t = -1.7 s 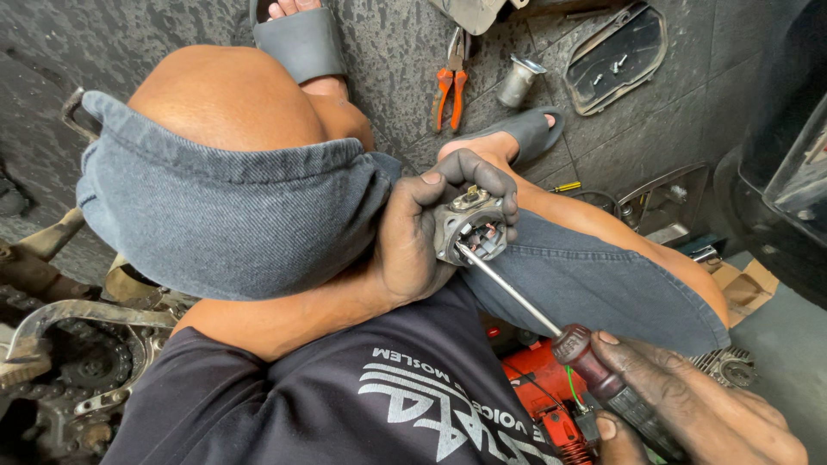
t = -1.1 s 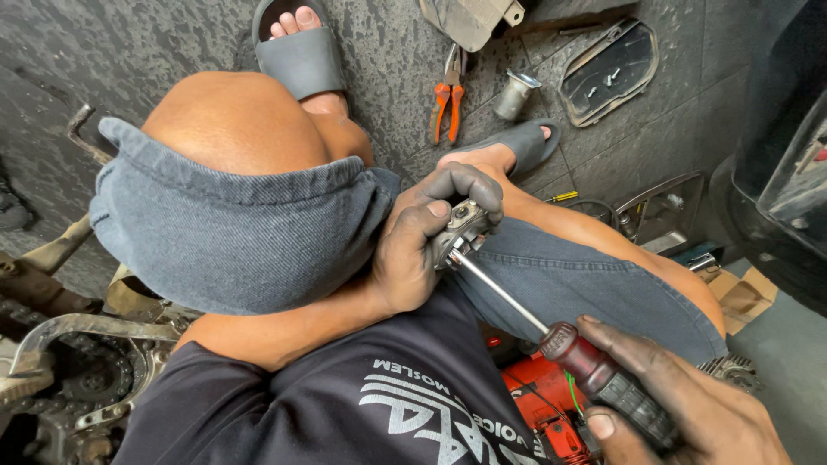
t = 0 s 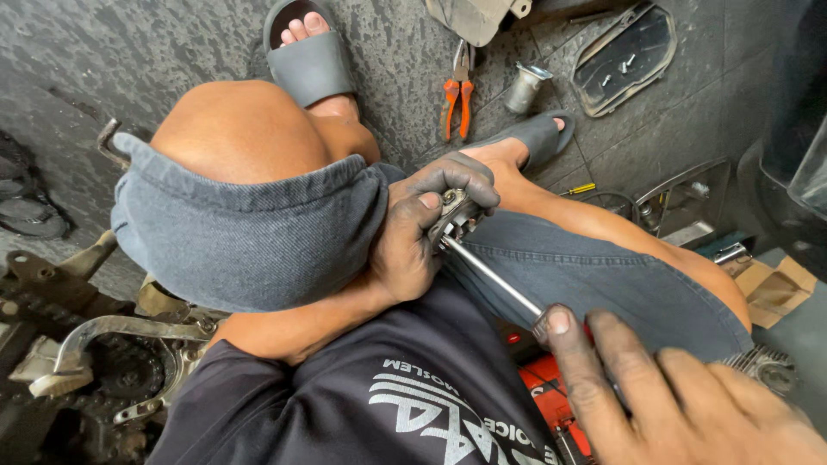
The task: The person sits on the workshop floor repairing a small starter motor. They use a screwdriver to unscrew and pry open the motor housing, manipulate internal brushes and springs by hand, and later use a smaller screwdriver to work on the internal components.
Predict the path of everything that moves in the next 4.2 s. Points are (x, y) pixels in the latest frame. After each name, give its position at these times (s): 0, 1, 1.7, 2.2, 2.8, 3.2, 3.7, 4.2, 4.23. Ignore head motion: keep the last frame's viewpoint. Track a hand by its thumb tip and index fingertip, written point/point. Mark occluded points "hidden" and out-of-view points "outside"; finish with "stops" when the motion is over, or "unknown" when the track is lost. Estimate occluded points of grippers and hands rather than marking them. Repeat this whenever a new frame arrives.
starter motor end housing with brushes: (454, 220) (467, 223) (466, 222) (469, 221) (473, 219) (475, 217) stops
red and black handled screwdriver: (548, 328) (588, 343) (605, 322) (603, 308) (614, 310) (620, 292) (716, 323) hidden hidden
left hand: (432, 191)/(486, 201) (434, 184)/(488, 195) (432, 183)/(485, 194) (436, 180)/(488, 185) (441, 178)/(492, 182) (444, 173)/(491, 179) (450, 175)/(500, 184) stops
right hand: (609, 385)/(591, 319) (647, 388)/(638, 338) (656, 403)/(697, 326) (668, 378)/(691, 301) (664, 376)/(757, 324) (668, 366)/(730, 323) (692, 331)/(743, 311) (495, 261)/(496, 241) (494, 258)/(494, 239)

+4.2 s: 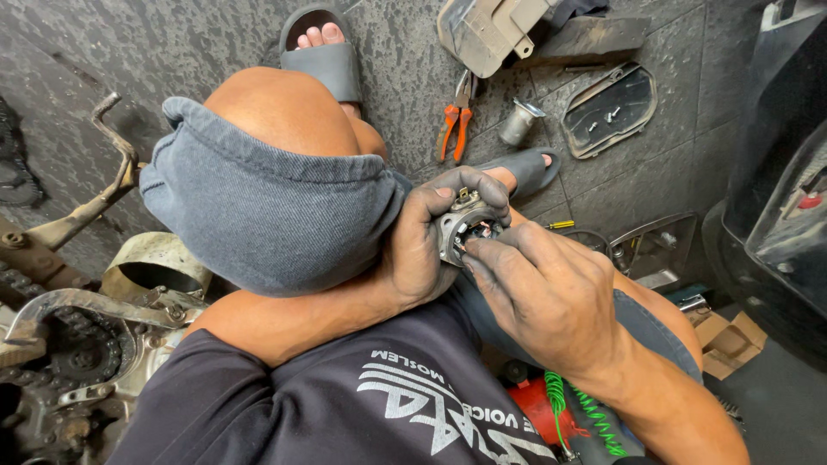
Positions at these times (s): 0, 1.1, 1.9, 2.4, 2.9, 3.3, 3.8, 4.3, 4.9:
starter motor end housing with brushes: (469, 229) (476, 242) (477, 241) (474, 238) (473, 236) (475, 240) (474, 237) (477, 241) (483, 244)
red and black handled screwdriver: hidden (624, 371) (590, 350) (601, 343) (599, 337) (687, 378) hidden hidden (636, 372)
left hand: (445, 190)/(490, 203) (456, 195)/(505, 214) (457, 200)/(503, 214) (451, 197)/(498, 211) (453, 194)/(495, 208) (454, 193)/(501, 213) (454, 198)/(498, 212) (458, 199)/(505, 209) (462, 202)/(509, 213)
right hand: (479, 270)/(482, 250) (697, 424)/(716, 427) (719, 431)/(717, 417) (666, 415)/(725, 354) (630, 391)/(718, 353) (674, 385)/(728, 369) (490, 266)/(487, 255) (485, 270)/(494, 259) (724, 424)/(774, 408)

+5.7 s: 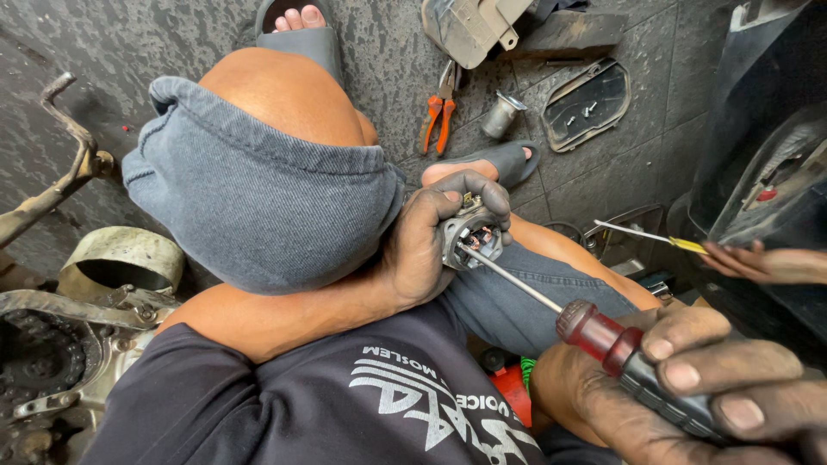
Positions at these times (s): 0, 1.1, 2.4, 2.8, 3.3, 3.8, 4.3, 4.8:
starter motor end housing with brushes: (472, 236) (469, 234) (485, 238) (479, 229) (475, 221) (484, 166) (462, 185) (464, 216)
red and black handled screwdriver: (597, 336) (614, 314) hidden hidden (567, 264) (550, 154) (542, 205) (554, 255)
left hand: (450, 193)/(495, 198) (452, 188)/(493, 207) (491, 230)/(504, 224) (499, 231)/(501, 226) (505, 225)/(508, 219) (511, 166)/(505, 157) (495, 185)/(501, 178) (499, 214)/(507, 198)
right hand: (719, 437)/(730, 384) (676, 370)/(739, 347) (527, 242)/(539, 236) (523, 243)/(539, 239) (526, 248)/(536, 239) (514, 145)/(521, 132) (516, 189)/(514, 178) (550, 219)/(552, 210)

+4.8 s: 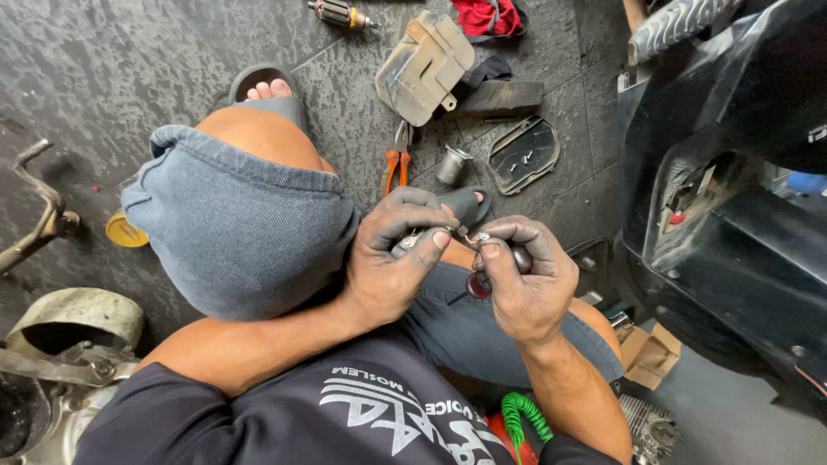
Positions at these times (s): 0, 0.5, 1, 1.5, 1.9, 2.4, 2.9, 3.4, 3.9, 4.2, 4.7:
starter motor end housing with brushes: (416, 242) (427, 248) (427, 244) (433, 268) (414, 264) (388, 234) (383, 227) (386, 224) (414, 241) (426, 249) (425, 247)
red and black handled screwdriver: (498, 271) (496, 270) (504, 268) (518, 233) (368, 143) hidden hidden hidden (492, 242) (504, 252) (492, 264)
motor armature with copper windings: (339, 13) (339, 13) (339, 13) (339, 13) (339, 13) (326, 2) outside (343, 34) stops
left hand: (445, 237)/(451, 223) (460, 247)/(462, 237) (458, 242)/(456, 240) (463, 268)/(460, 268) (433, 269)/(438, 268) (411, 223)/(418, 233) (404, 216)/(413, 228) (394, 210)/(406, 225) (437, 239)/(442, 240) (446, 246)/(451, 241) (442, 231)/(446, 236)
right hand: (490, 241)/(492, 233) (477, 245)/(483, 238) (474, 248)/(480, 245) (504, 195)/(513, 196) (332, 70)/(325, 64) outside outside (336, 24)/(345, 23) (455, 236)/(458, 227) (463, 242)/(467, 231) (476, 244)/(468, 235)

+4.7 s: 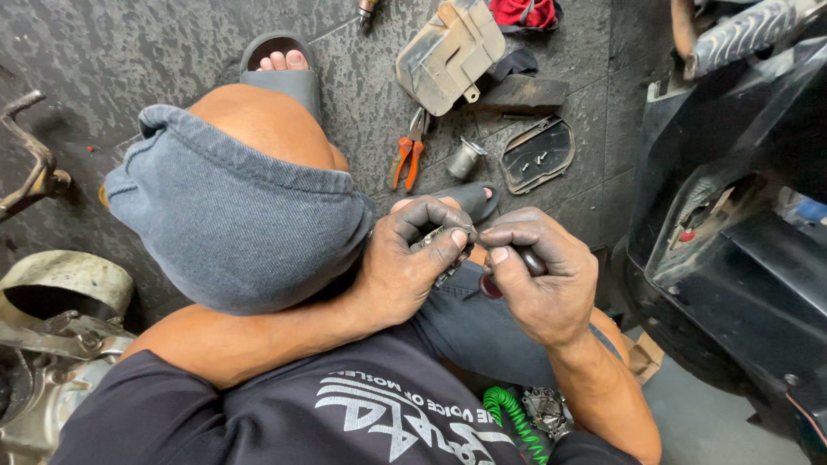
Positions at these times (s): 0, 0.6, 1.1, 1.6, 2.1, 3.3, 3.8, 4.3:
starter motor end housing with brushes: (439, 248) (434, 235) (432, 237) (440, 254) (436, 250) (436, 256) (444, 268) (444, 271)
red and black handled screwdriver: (509, 273) (510, 260) (508, 262) (523, 295) hidden (486, 304) (609, 355) (595, 345)
left hand: (459, 234)/(463, 238) (464, 234)/(460, 226) (463, 235)/(464, 227) (406, 195)/(460, 210) (404, 194)/(458, 211) (408, 194)/(462, 220) (424, 206)/(475, 242) (426, 206)/(474, 242)
right hand: (493, 250)/(487, 240) (484, 243)/(485, 236) (478, 239)/(480, 220) (478, 279)/(480, 265) (445, 274)/(438, 259) (446, 275)/(453, 265) outside/(778, 450) (790, 450)/(760, 431)

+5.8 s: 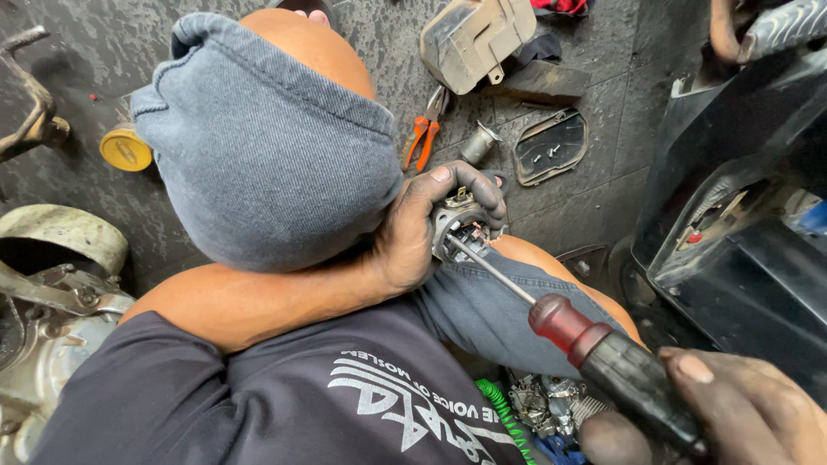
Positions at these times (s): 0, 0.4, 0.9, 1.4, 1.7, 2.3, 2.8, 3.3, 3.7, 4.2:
red and black handled screwdriver: (571, 333) (570, 304) (565, 313) (558, 307) (589, 302) (568, 293) (576, 286) (573, 280) (573, 282) (576, 269)
left hand: (439, 167)/(485, 205) (428, 159)/(476, 188) (428, 159)/(476, 191) (430, 157)/(482, 189) (432, 159)/(484, 193) (432, 153)/(480, 188) (424, 148)/(474, 185) stops
right hand: (590, 385)/(679, 348) (597, 378)/(685, 320) (571, 392)/(640, 310) (625, 312)/(605, 288) (619, 358)/(706, 292) (596, 377)/(686, 295) (585, 351)/(682, 269) (588, 343)/(686, 275) (584, 341)/(683, 271) (590, 323)/(691, 253)

